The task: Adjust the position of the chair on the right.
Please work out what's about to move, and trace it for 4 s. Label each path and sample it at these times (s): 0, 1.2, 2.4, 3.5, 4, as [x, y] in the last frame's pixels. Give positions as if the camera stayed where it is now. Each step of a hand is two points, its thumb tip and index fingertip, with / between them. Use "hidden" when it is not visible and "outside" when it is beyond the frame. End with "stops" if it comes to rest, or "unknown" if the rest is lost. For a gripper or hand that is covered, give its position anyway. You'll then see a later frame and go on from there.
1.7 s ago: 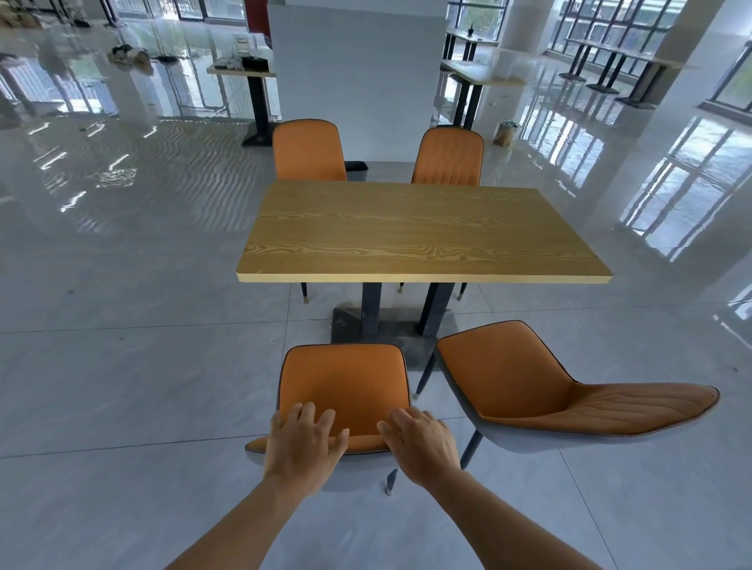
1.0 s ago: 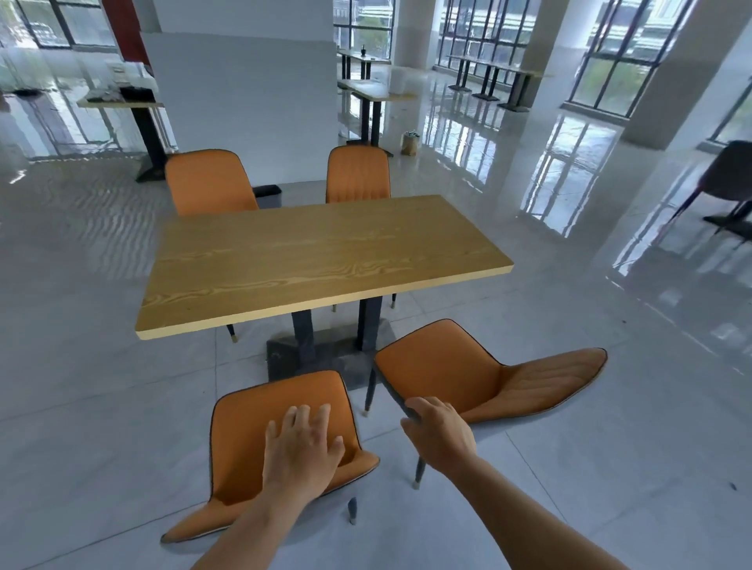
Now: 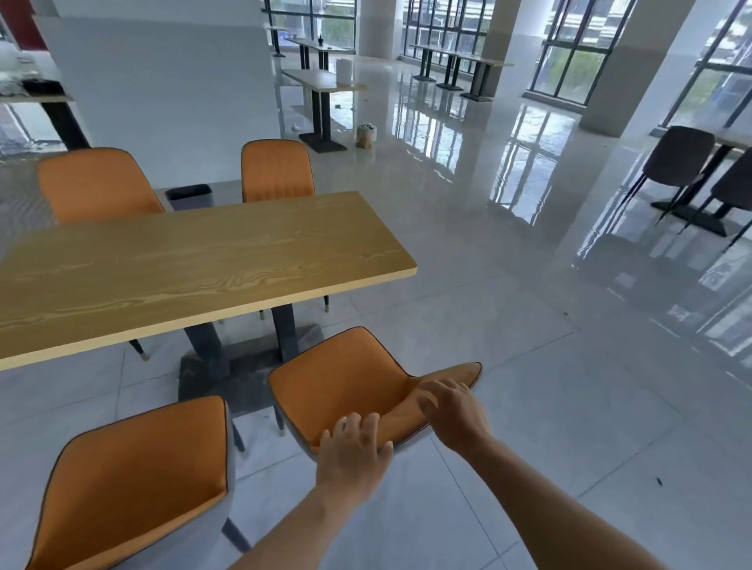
orange padded chair with grey back: [358, 394] [370, 396] [353, 420] [342, 430] [343, 430]
left hand: [389, 437]/[375, 414] [410, 400]/[405, 425] [376, 430]/[374, 474] [372, 455]/[355, 476] [349, 454]/[341, 480]
right hand: [420, 393]/[420, 385] [438, 375]/[449, 396] [416, 411]/[432, 436] [393, 438]/[404, 454] [384, 451]/[408, 473]

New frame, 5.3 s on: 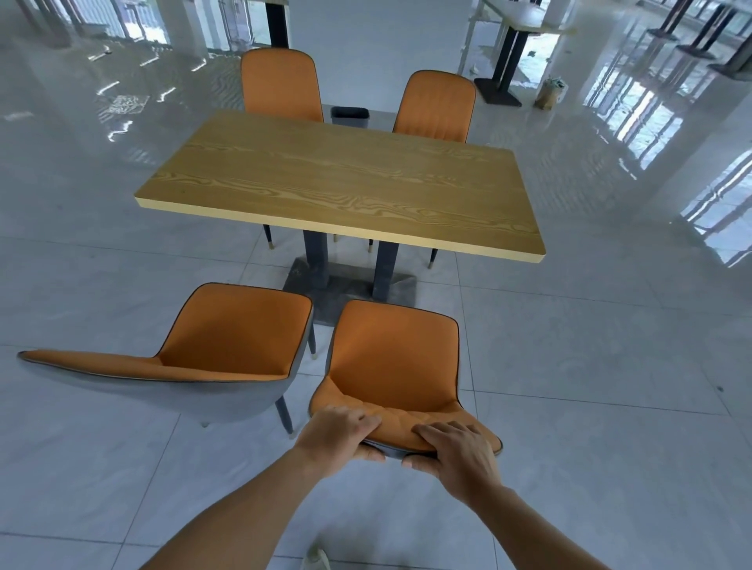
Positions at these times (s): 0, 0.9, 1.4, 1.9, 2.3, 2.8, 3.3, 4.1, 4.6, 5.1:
left hand: [387, 458]/[378, 421] [391, 461]/[381, 422] [391, 462]/[381, 425] [395, 453]/[384, 415] [395, 456]/[385, 419] [395, 457]/[385, 419] [395, 457]/[385, 420] [394, 452]/[383, 417] [397, 438]/[384, 412] [332, 348]/[328, 319]
right hand: [401, 460]/[415, 435] [404, 464]/[417, 436] [410, 468]/[417, 436] [414, 457]/[418, 422] [417, 462]/[419, 425] [417, 463]/[418, 423] [410, 460]/[418, 425] [411, 459]/[415, 421] [413, 429]/[421, 421] [433, 361]/[439, 340]

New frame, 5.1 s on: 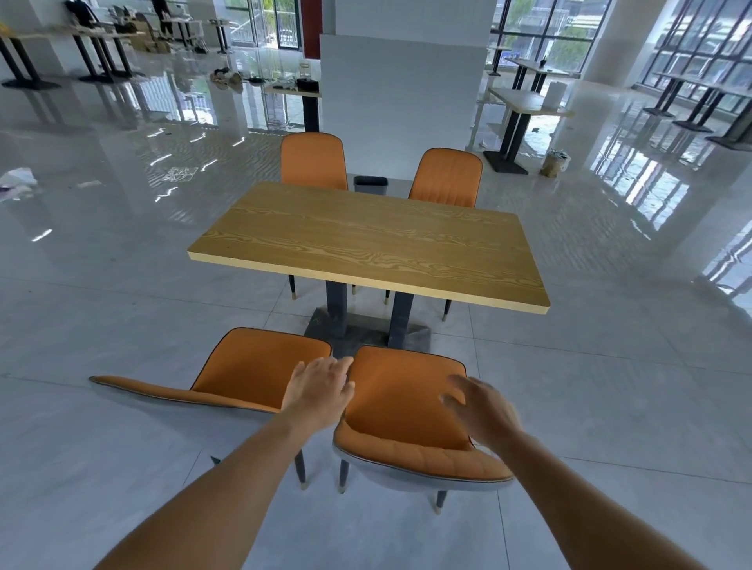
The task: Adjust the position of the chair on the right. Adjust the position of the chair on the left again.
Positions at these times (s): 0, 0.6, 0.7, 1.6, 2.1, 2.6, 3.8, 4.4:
left hand: [354, 378]/[350, 354] [395, 360]/[392, 327] [414, 359]/[409, 325] [644, 331]/[622, 299] [657, 273]/[632, 268] [632, 210]/[604, 208] [514, 150]/[502, 147] [477, 145]/[465, 145]
right hand: [441, 393]/[447, 375] [466, 373]/[470, 353] [481, 371]/[485, 350] [742, 343]/[739, 315] [738, 259]/[738, 245] [674, 202]/[668, 193] [530, 135]/[522, 132] [478, 127]/[469, 127]

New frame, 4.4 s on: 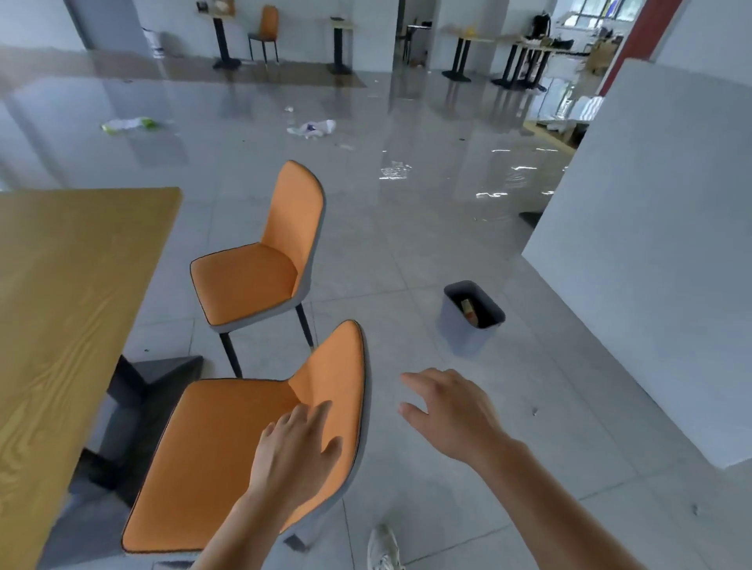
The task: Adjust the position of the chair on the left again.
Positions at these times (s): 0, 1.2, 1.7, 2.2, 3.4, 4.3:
orange padded chair with grey back: [259, 441] [293, 405] [296, 403] [304, 376] [321, 371] [317, 365]
left hand: [340, 429]/[329, 392] [325, 402]/[337, 419] [333, 406]/[342, 418] [348, 355]/[351, 373] [357, 362]/[373, 380] [347, 368]/[364, 379]
right hand: [401, 397]/[403, 369] [338, 349]/[346, 354] [335, 347]/[348, 353] [328, 316]/[335, 322] [344, 315]/[350, 322] [342, 316]/[348, 323]

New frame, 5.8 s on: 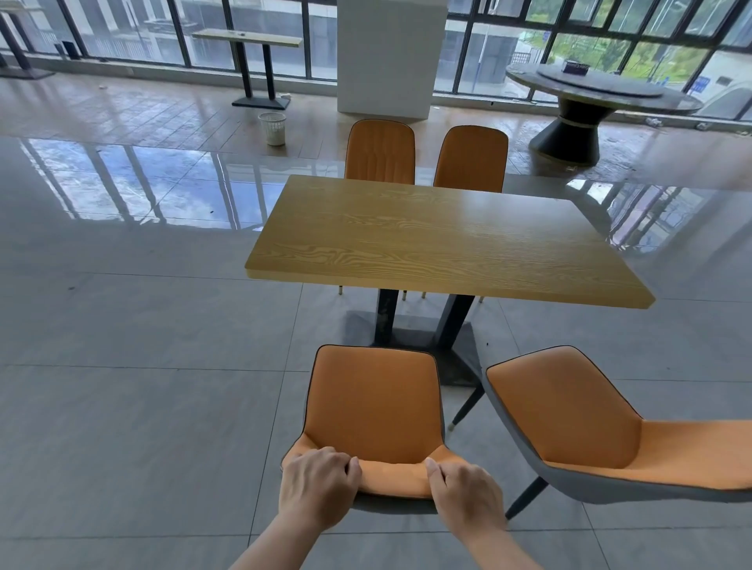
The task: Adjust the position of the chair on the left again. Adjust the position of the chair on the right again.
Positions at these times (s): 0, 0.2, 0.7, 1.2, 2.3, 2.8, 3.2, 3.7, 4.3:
left hand: [353, 452]/[340, 476] [350, 451]/[338, 477] [359, 454]/[346, 482] [356, 453]/[346, 483] [389, 456]/[374, 459] [498, 442]/[482, 438] [599, 402]/[584, 400] [680, 398]/[658, 394] outside
right hand: [432, 455]/[437, 480] [430, 455]/[436, 480] [438, 455]/[442, 479] [440, 458]/[443, 479] [520, 463]/[516, 460] [619, 468]/[612, 463] [676, 426]/[669, 418] [716, 405]/[706, 395] outside

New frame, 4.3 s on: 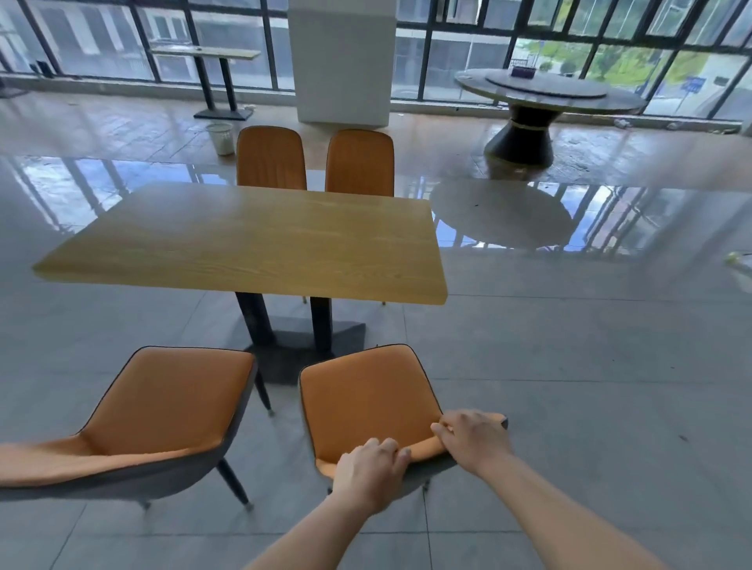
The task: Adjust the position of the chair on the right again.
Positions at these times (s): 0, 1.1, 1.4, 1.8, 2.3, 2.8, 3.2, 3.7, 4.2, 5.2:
orange padded chair with grey back: [376, 417] [356, 421] [354, 423] [356, 424] [341, 426] stops
left hand: [402, 457]/[399, 456] [326, 460]/[321, 439] [324, 467]/[317, 448] [318, 462]/[308, 449] [308, 469]/[298, 458] [309, 470]/[298, 456] [305, 466]/[298, 451] [309, 458]/[285, 468] [307, 459]/[288, 462] [300, 453]/[283, 459]
right hand: [435, 419]/[446, 431] [351, 437]/[382, 456] [355, 450]/[385, 462] [352, 446]/[388, 473] [342, 449]/[373, 467] [346, 448]/[377, 478] [344, 446]/[374, 474] [344, 445]/[370, 466] [344, 444]/[370, 471] [337, 443]/[365, 471]

